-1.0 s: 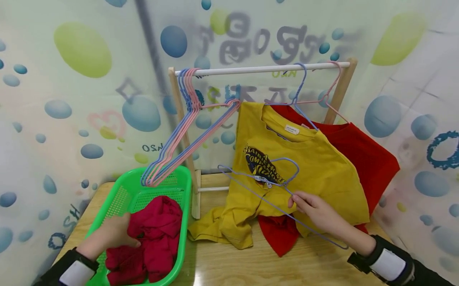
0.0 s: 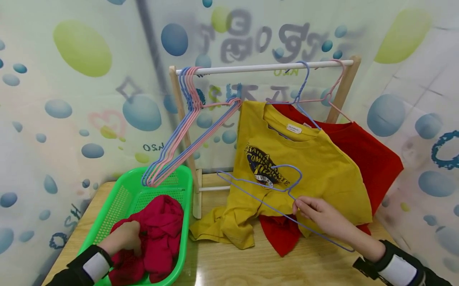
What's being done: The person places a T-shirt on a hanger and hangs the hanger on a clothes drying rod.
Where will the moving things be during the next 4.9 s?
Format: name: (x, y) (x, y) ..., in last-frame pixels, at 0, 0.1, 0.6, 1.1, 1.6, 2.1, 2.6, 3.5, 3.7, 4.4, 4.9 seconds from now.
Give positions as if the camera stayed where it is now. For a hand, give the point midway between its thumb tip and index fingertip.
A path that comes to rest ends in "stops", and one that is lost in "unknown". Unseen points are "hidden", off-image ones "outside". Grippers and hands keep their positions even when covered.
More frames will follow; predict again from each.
crimson T-shirt: (154, 236) (154, 236) (154, 238) (151, 237) (188, 226) (232, 183) (253, 205) (232, 225) (232, 225) (227, 226) (226, 226)
blue wire hanger: (286, 200) (287, 200) (289, 201) (294, 196) (305, 196) (322, 192) (330, 193) (323, 195) (320, 195) (319, 197) (318, 204)
left hand: (145, 245) (144, 245) (141, 233) (151, 239) (185, 222) (229, 177) (250, 195) (224, 197) (221, 195) (213, 198) (209, 195)
right hand: (302, 207) (302, 207) (305, 207) (309, 205) (321, 205) (337, 203) (345, 205) (338, 207) (336, 207) (336, 210) (338, 220)

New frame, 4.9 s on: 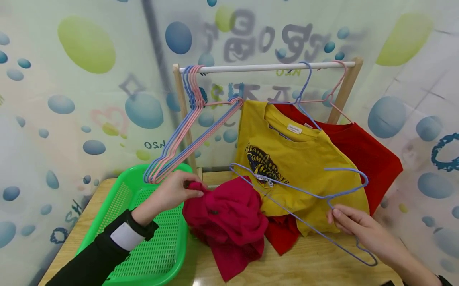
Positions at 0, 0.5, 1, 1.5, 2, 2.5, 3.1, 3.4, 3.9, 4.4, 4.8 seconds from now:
blue wire hanger: (318, 203) (311, 213) (311, 214) (309, 214) (308, 214) (305, 214) (305, 212) (305, 211) (305, 211) (301, 209) (299, 210)
left hand: (210, 193) (209, 179) (214, 175) (210, 182) (212, 182) (218, 179) (218, 184) (216, 188) (208, 183) (193, 163) (188, 164)
right hand: (338, 220) (334, 229) (335, 231) (332, 230) (329, 230) (325, 229) (326, 226) (326, 225) (325, 225) (319, 223) (317, 222)

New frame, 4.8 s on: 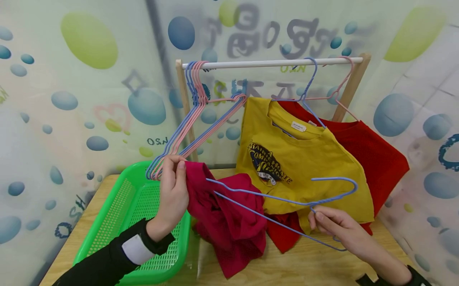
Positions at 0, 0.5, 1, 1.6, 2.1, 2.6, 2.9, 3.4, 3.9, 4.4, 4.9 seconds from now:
crimson T-shirt: (228, 216) (215, 219) (217, 225) (219, 225) (220, 226) (221, 227) (220, 226) (221, 226) (222, 226) stops
blue wire hanger: (302, 209) (307, 209) (302, 208) (295, 207) (291, 206) (288, 204) (283, 205) (277, 205) (273, 204) (270, 204) (263, 205)
left hand: (191, 162) (208, 168) (212, 190) (217, 200) (222, 205) (226, 204) (228, 203) (229, 203) (230, 203) (231, 204) (236, 204)
right hand: (321, 221) (326, 221) (321, 220) (315, 218) (310, 217) (307, 214) (303, 214) (297, 213) (293, 211) (289, 212) (281, 213)

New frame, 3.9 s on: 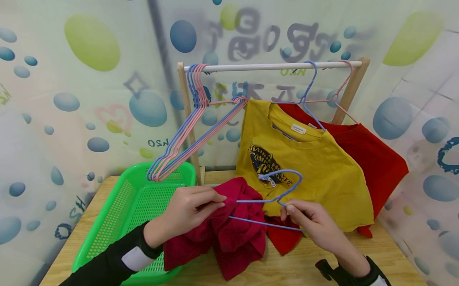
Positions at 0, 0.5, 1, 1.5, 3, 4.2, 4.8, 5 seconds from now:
crimson T-shirt: (222, 227) (223, 227) (226, 227) (229, 227) (213, 211) (236, 206) (237, 213) (238, 215)
blue wire hanger: (273, 206) (270, 206) (263, 207) (259, 208) (220, 172) (199, 162) (208, 174) (212, 180)
left hand: (230, 204) (231, 205) (237, 206) (241, 208) (209, 176) (191, 173) (200, 186) (203, 190)
right hand: (293, 213) (289, 213) (281, 214) (275, 215) (254, 218) (323, 183) (323, 188) (319, 190)

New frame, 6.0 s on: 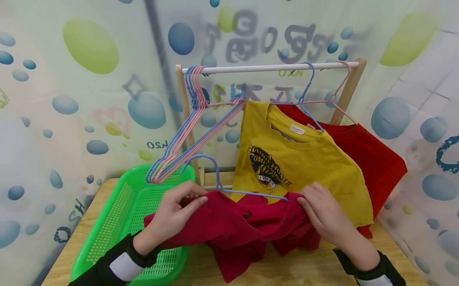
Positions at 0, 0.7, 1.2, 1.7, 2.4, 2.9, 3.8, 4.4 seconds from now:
crimson T-shirt: (235, 224) (235, 224) (235, 226) (237, 227) (240, 227) (242, 228) stops
blue wire hanger: (221, 191) (223, 191) (227, 192) (231, 193) (236, 193) (239, 195) (245, 196) (262, 195)
left hand: (212, 199) (215, 199) (218, 200) (222, 201) (227, 201) (230, 203) (237, 205) (224, 193)
right hand: (304, 202) (295, 205) (288, 206) (280, 206) (271, 204) (270, 205) (263, 205) (276, 203)

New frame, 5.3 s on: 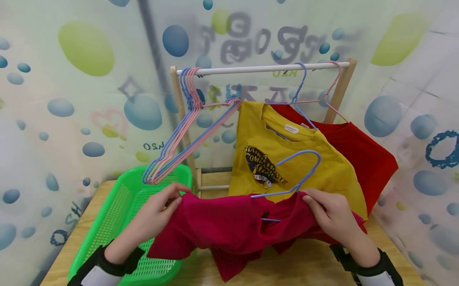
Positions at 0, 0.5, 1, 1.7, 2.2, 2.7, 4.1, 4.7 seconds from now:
crimson T-shirt: (244, 226) (246, 230) (244, 230) (246, 227) (249, 225) (249, 223) (253, 217) (258, 215)
blue wire hanger: (294, 191) (272, 194) (258, 192) (238, 185) (229, 178) (230, 177) (288, 173) (302, 173)
left hand: (192, 198) (218, 202) (214, 208) (200, 201) unknown
right hand: (306, 199) (286, 202) (276, 200) (298, 198) (333, 195) (338, 197) (339, 187) (348, 190)

